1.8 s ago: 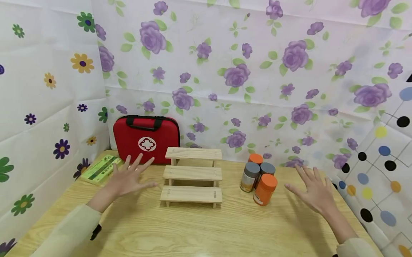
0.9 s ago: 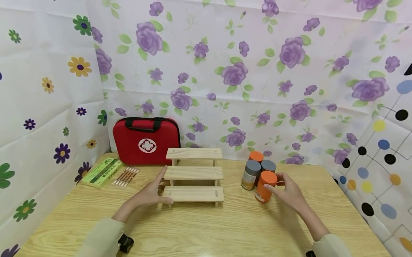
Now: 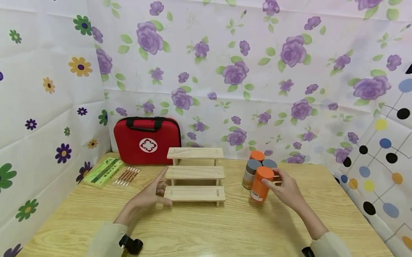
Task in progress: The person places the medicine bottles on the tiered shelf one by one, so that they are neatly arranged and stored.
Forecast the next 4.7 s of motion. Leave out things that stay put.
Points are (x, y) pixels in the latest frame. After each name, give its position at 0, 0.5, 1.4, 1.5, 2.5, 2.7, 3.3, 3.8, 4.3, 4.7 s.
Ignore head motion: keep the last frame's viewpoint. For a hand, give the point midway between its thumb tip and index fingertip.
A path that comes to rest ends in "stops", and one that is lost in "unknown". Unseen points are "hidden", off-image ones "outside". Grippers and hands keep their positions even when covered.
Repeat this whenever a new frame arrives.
orange medicine bottle: (261, 184) (231, 163) (189, 142) stops
right hand: (262, 172) (232, 152) (189, 131) (188, 131) (205, 141) (218, 146) (253, 151) (264, 157) (266, 162) (265, 163)

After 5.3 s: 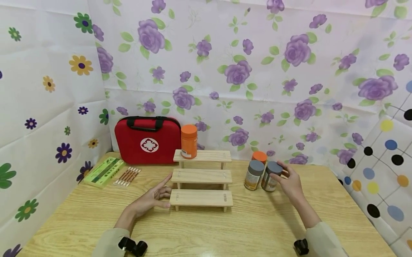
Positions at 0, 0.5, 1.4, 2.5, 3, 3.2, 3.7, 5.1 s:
gray-capped bottle with white label: (272, 176) (276, 168) (247, 139) (215, 143) (214, 145) (214, 145) (214, 141) (214, 141)
right hand: (270, 165) (275, 156) (247, 128) (215, 132) (215, 133) (216, 133) (232, 142) (257, 154)

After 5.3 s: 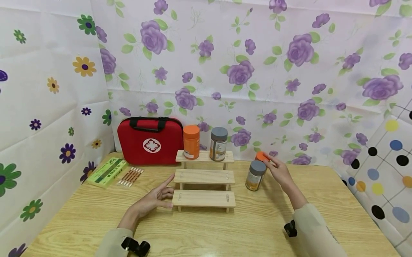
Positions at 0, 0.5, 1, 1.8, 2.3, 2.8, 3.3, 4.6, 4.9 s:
orange medicine bottle: (261, 158) (263, 160) (269, 163) (267, 144) (247, 147) (221, 151) (196, 161) (192, 163) (192, 163)
right hand: (260, 156) (262, 158) (268, 156) (269, 135) (249, 138) (222, 142) (195, 151) (198, 153) (206, 155)

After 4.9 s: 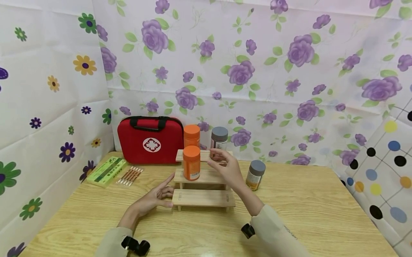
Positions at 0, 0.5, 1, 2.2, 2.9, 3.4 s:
gray-capped bottle with yellow label: (255, 175) (255, 175) (255, 175) (256, 176) (259, 172) (246, 161)
right hand: (207, 154) (232, 157) (254, 157) (253, 166) (255, 161) (241, 150)

